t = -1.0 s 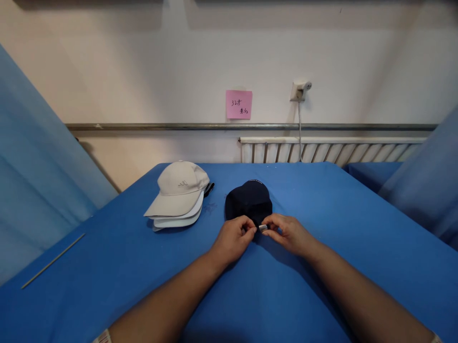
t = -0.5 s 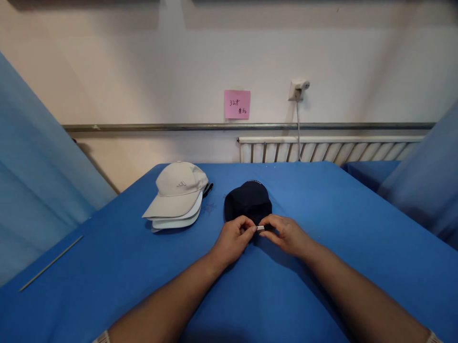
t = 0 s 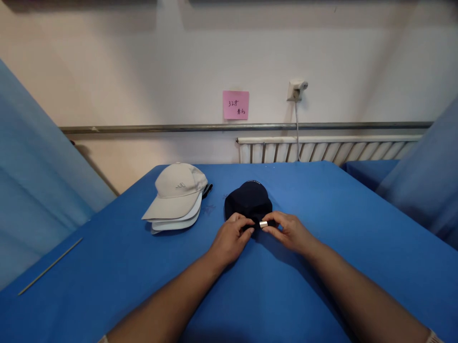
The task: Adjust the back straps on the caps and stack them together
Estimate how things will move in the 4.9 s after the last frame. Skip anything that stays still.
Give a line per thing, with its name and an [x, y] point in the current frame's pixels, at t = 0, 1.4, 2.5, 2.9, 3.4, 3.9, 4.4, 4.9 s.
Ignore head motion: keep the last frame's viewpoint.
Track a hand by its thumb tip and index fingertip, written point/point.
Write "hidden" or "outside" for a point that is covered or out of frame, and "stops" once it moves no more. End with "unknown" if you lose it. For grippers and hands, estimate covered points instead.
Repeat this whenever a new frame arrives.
right hand: [265, 228]/[262, 224] [259, 232]/[258, 229] [266, 218]/[268, 219] [262, 226]/[261, 230] [260, 225]/[264, 223] [255, 226]/[261, 230] [256, 229]/[257, 231] [262, 229]/[258, 222]

